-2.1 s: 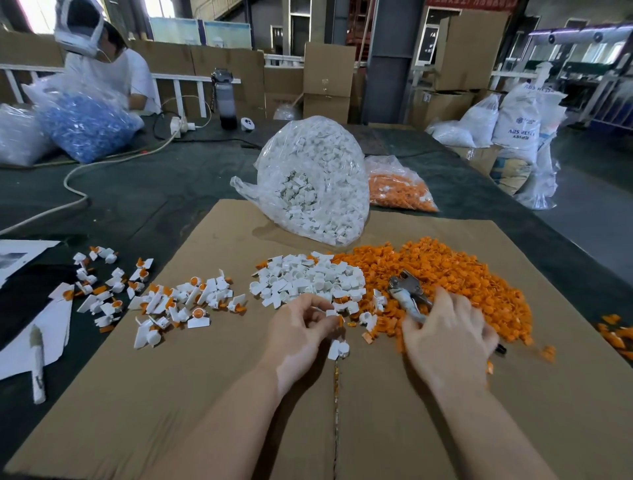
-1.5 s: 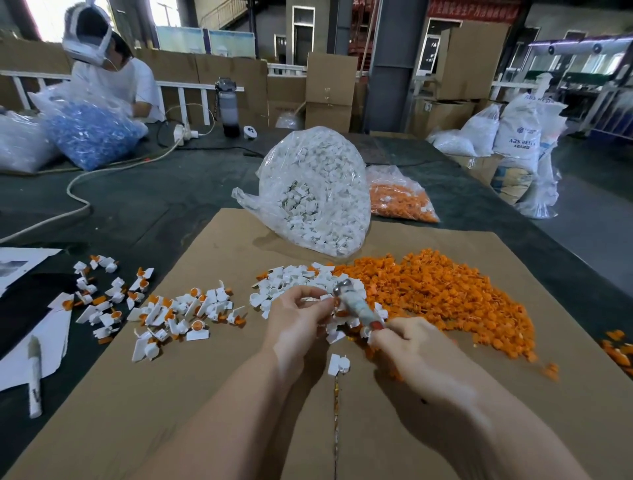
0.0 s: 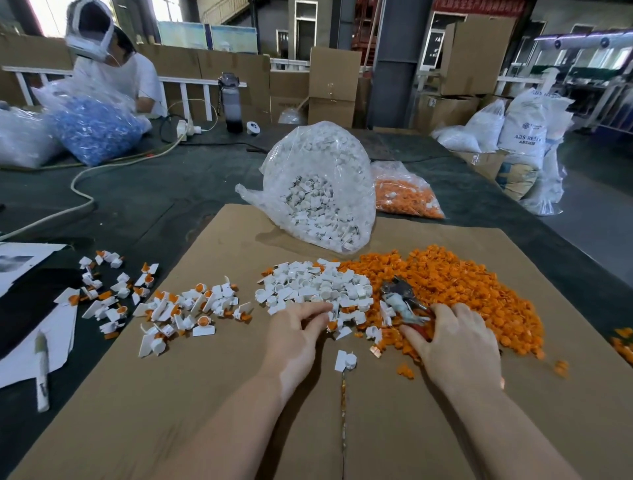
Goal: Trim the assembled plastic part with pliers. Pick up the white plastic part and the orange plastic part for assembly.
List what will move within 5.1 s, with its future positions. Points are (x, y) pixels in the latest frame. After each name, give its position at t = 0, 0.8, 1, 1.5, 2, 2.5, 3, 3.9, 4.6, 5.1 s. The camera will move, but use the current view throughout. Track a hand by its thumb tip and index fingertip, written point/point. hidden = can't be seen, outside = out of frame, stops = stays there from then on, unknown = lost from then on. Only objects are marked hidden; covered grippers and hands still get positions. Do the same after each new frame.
pliers with red and black handles: (412, 310) (422, 318) stops
white and orange assembled plastic part: (329, 320) (328, 327) (294, 322) hidden hidden hidden hidden hidden hidden hidden
left hand: (325, 308)/(335, 298) (325, 317)/(334, 312) (283, 308)/(295, 306) (293, 308)/(295, 300) (350, 324)/(350, 316) (344, 327)/(345, 313) (345, 327)/(346, 306) (342, 324)/(344, 328) (343, 324)/(345, 329) (340, 323)/(344, 324)
right hand: (400, 316)/(430, 304) (353, 328)/(353, 331) (364, 328)/(364, 328) (386, 340)/(379, 331) (394, 336)/(386, 340) (364, 344)/(366, 330) (358, 339)/(363, 331) (351, 332)/(360, 340) (346, 342)/(359, 350) (347, 337)/(345, 321)

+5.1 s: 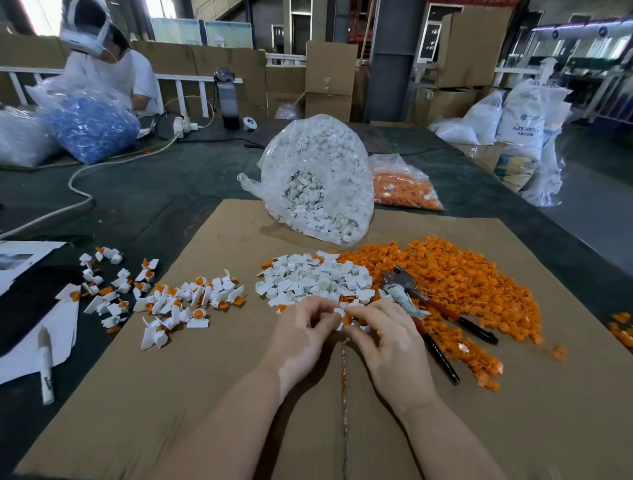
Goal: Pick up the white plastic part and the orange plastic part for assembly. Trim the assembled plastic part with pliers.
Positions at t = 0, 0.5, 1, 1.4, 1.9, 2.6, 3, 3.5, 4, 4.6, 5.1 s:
pliers with red and black handles: (419, 308) (407, 297) (410, 300) (414, 295) (361, 311) (356, 318) (409, 298) (422, 309) stops
small white plastic part: (339, 314) (338, 311) (335, 305) (332, 299) (324, 291) (322, 292) (329, 300) (338, 309) (310, 310) hidden hidden
small orange plastic part: (346, 320) (346, 317) (342, 310) (338, 301) hidden hidden (335, 307) (341, 317) (313, 315) hidden hidden
left hand: (340, 312)/(344, 313) (343, 313)/(340, 313) (340, 304)/(336, 308) (336, 300)/(334, 303) (326, 293)/(327, 295) (325, 293)/(326, 296) (330, 298)/(331, 293) (333, 301)/(339, 295) (306, 297)/(314, 299) (286, 304)/(285, 303) (235, 293)/(236, 276)
right hand: (346, 326)/(344, 310) (398, 302)/(414, 283) (407, 317)/(432, 307) (410, 298)/(432, 296) (358, 321)/(379, 341) (345, 321)/(359, 335) (393, 299)/(421, 299) (371, 318)/(367, 299) (358, 322)/(356, 317) (366, 329)/(359, 324) (368, 329)/(359, 324)

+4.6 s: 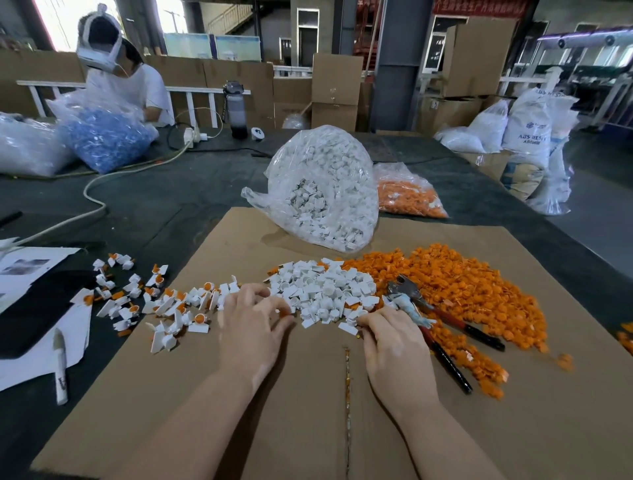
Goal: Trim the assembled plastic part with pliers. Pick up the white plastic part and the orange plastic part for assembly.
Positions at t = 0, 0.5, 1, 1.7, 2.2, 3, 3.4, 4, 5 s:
left hand: (292, 310)/(290, 308) (241, 298)/(243, 282) (298, 305)/(308, 309) (344, 337)/(331, 331) (347, 326)/(345, 310) (342, 332)/(341, 312) (338, 324)/(340, 311) (337, 326)/(343, 316) (351, 329)/(355, 313)
right hand: (370, 335)/(363, 330) (372, 335)/(363, 330) (376, 340)/(367, 334) (387, 334)/(400, 329) (372, 318)/(371, 312) (357, 339)/(371, 332) (360, 324)/(372, 330) (365, 335)/(362, 328) (362, 325)/(368, 332)

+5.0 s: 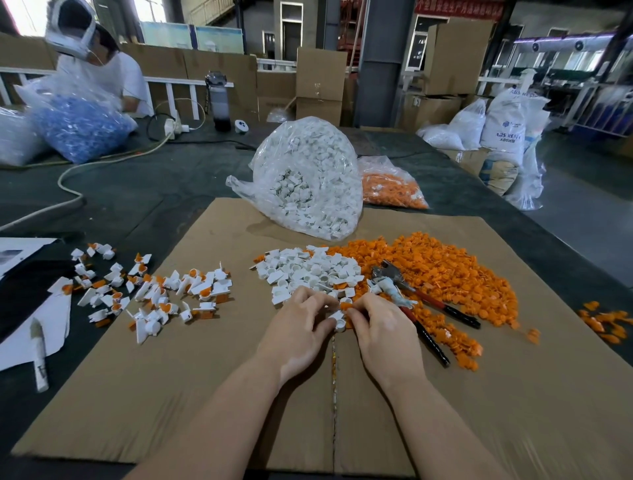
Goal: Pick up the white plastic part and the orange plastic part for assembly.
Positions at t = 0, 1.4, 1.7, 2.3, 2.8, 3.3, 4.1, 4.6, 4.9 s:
small white plastic part: (335, 315) (326, 305) (330, 311) (328, 306) (326, 306) (337, 309) stops
left hand: (336, 311)/(341, 297) (327, 306)/(332, 300) (333, 313)/(338, 304) (324, 305)/(334, 297) (323, 304)/(332, 295) (334, 310)/(348, 294) (333, 314)/(350, 294) (334, 314)/(346, 288) (335, 316)/(350, 287)
right hand: (347, 306)/(353, 313) (339, 315)/(350, 325) (340, 319)/(352, 330) (336, 320)/(334, 301) (349, 310)/(349, 310) (354, 303)/(349, 301) (355, 304)/(347, 302) (352, 306)/(349, 308) (353, 307)/(351, 312)

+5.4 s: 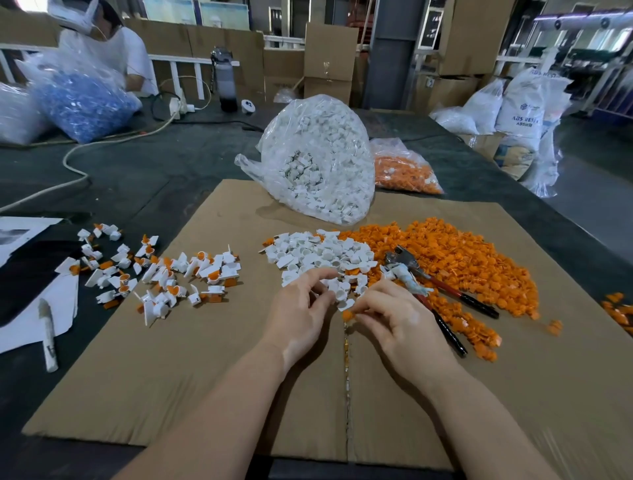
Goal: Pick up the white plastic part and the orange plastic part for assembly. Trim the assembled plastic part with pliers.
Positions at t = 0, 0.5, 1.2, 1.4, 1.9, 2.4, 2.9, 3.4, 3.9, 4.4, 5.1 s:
pliers with red and black handles: (421, 285) (421, 285) (421, 285) (421, 285) (421, 285) (421, 285) (421, 285) (409, 276) (415, 277) (367, 281) (361, 283)
small white plastic part: (331, 286) (334, 291) (342, 295) (343, 296) (344, 298) (346, 301) (342, 296) (340, 292) (336, 280) (327, 266) (325, 267)
small orange plastic part: (347, 316) (341, 350) stops
small orange plastic part: hidden (360, 307) (358, 298) (353, 300) (351, 304) (350, 303) (349, 302) (349, 298) (345, 282) (333, 266) (330, 272)
left hand: (332, 287)/(343, 273) (332, 289)/(340, 278) (341, 294)/(341, 294) (342, 297)/(342, 299) (345, 300)/(345, 301) (346, 300)/(346, 300) (342, 296)/(351, 289) (346, 294)/(346, 287) (342, 280)/(342, 273) (332, 267)/(329, 260) (327, 267)/(325, 261)
right hand: (354, 314)/(353, 313) (366, 309)/(361, 305) (363, 298)/(356, 286) (355, 300)/(355, 296) (350, 307)/(361, 321) (346, 307)/(356, 319) (349, 307)/(347, 290) (391, 279)/(404, 260) (415, 284)/(442, 277) (364, 297)/(384, 318) (354, 291)/(378, 311)

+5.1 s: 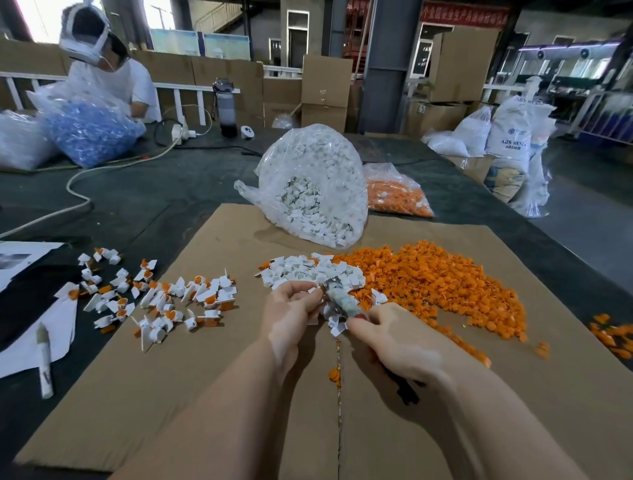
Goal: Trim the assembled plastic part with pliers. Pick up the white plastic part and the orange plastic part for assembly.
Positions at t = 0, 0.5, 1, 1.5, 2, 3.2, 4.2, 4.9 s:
pliers with red and black handles: (351, 309) (383, 296) (402, 303) stops
small white plastic part: (318, 291) (315, 296) (328, 307) (307, 303) hidden hidden hidden hidden
small orange plastic part: (323, 296) (321, 300) (314, 304) (308, 309) hidden hidden hidden hidden
left hand: (320, 291)/(318, 285) (315, 293)/(317, 286) (324, 303)/(332, 296) (299, 295)/(310, 291) (254, 295)/(261, 279) (334, 311)/(338, 299) (341, 313)/(356, 300) (335, 311)/(336, 315)
right hand: (345, 315)/(368, 336) (371, 297)/(392, 308) (361, 311)/(360, 292) (373, 326)/(369, 319) (371, 334)/(375, 327) (355, 315)/(353, 316) (359, 313)/(355, 311) (347, 320)/(351, 332)

